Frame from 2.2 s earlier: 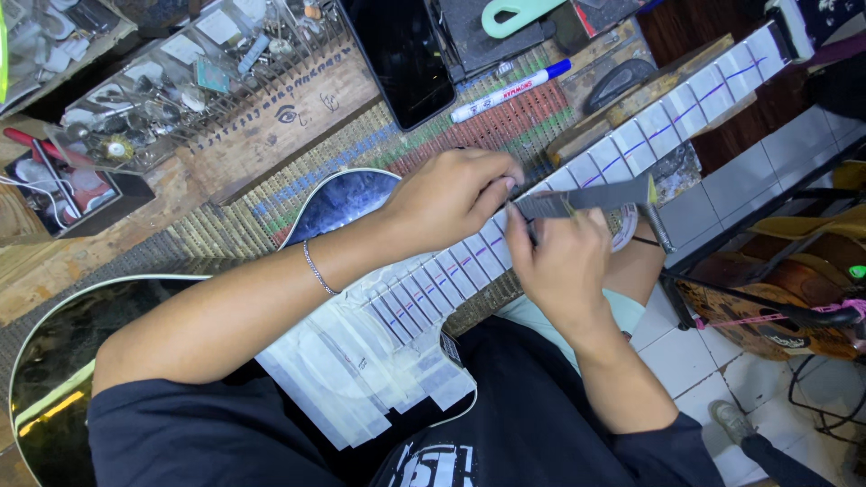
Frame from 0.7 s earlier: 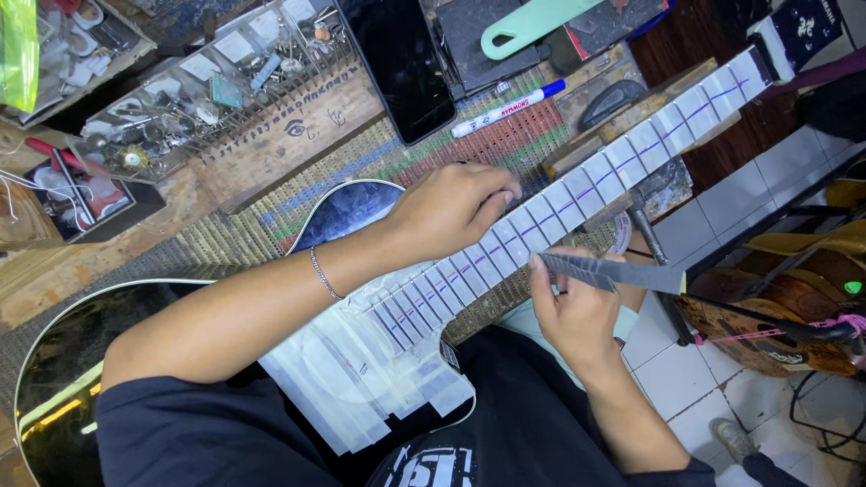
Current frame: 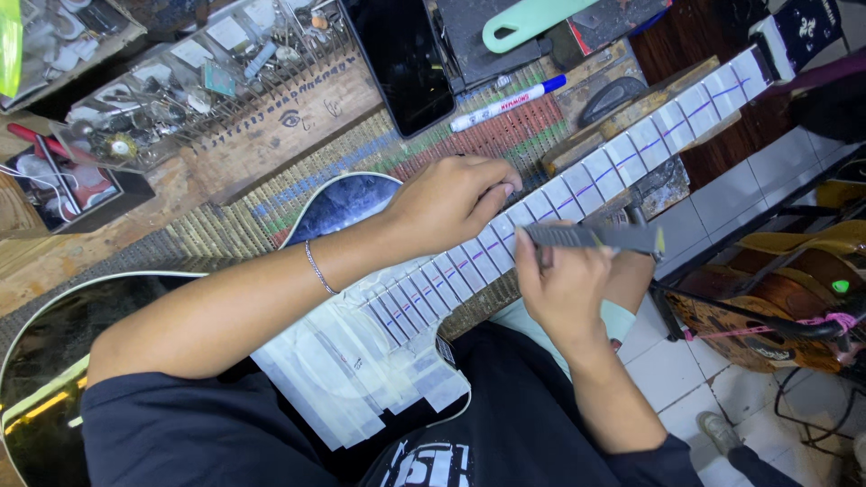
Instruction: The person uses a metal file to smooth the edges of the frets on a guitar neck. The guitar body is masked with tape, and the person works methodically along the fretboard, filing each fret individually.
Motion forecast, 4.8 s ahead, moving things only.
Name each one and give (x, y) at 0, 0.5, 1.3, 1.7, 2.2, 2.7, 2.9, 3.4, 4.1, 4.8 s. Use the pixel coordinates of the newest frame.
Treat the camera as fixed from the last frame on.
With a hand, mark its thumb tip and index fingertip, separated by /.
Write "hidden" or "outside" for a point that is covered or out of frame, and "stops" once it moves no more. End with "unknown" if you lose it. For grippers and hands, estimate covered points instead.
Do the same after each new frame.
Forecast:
folded gray sandpaper strip: (590, 237) (567, 197) (569, 196) (565, 191) (575, 205) (604, 254) (584, 226) (569, 221) (584, 235) (614, 280)
right hand: (513, 227)/(540, 272) (504, 214)/(533, 246) (503, 214)/(532, 247) (508, 214)/(533, 244) (504, 214)/(530, 238) (532, 248)/(552, 270) (507, 224)/(535, 252) (508, 218)/(519, 223) (516, 231)/(530, 233) (544, 266)/(554, 277)

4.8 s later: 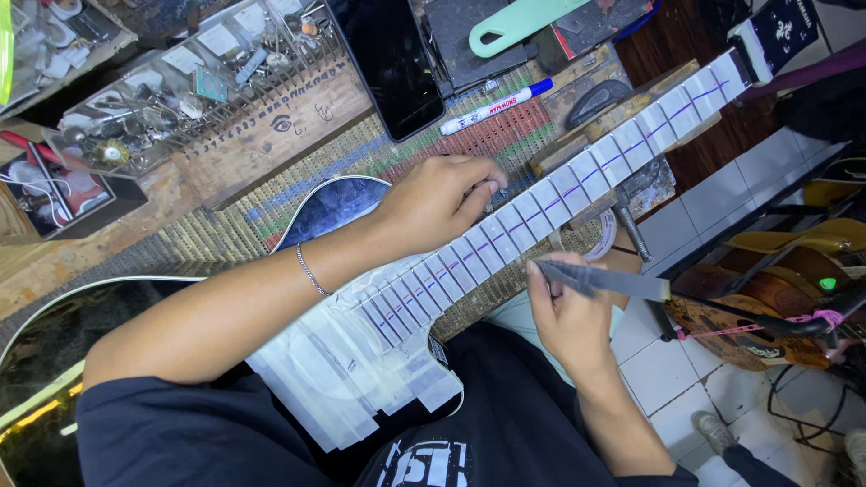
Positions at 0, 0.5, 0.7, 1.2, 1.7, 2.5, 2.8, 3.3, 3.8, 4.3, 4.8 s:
folded gray sandpaper strip: (599, 279) (588, 289) (578, 288) (570, 240) (574, 229) (581, 236) (580, 241) (563, 205) (567, 217) (590, 257) (559, 210)
right hand: (532, 265)/(542, 276) (525, 252)/(528, 255) (522, 252)/(526, 255) (509, 228)/(520, 244) (505, 228)/(522, 247) (514, 238)/(534, 265) (514, 240)/(531, 256) (487, 216)/(515, 238) (500, 223)/(521, 239) (515, 233)/(526, 268) (492, 225)/(519, 243)

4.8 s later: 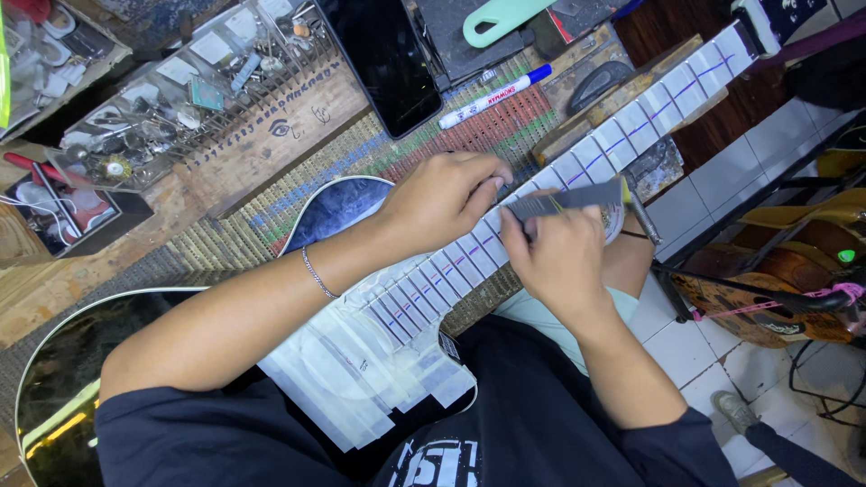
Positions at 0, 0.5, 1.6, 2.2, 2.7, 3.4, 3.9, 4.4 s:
folded gray sandpaper strip: (566, 200) (576, 208) (583, 214) (552, 295) (555, 291) (525, 267) (485, 230) (502, 252)
right hand: (498, 219)/(527, 236) (508, 227)/(536, 251) (511, 225)/(534, 234) (534, 255)/(532, 245) (542, 252)/(525, 245) (527, 242)/(522, 234) (514, 211)/(504, 207) (528, 224)/(513, 218)

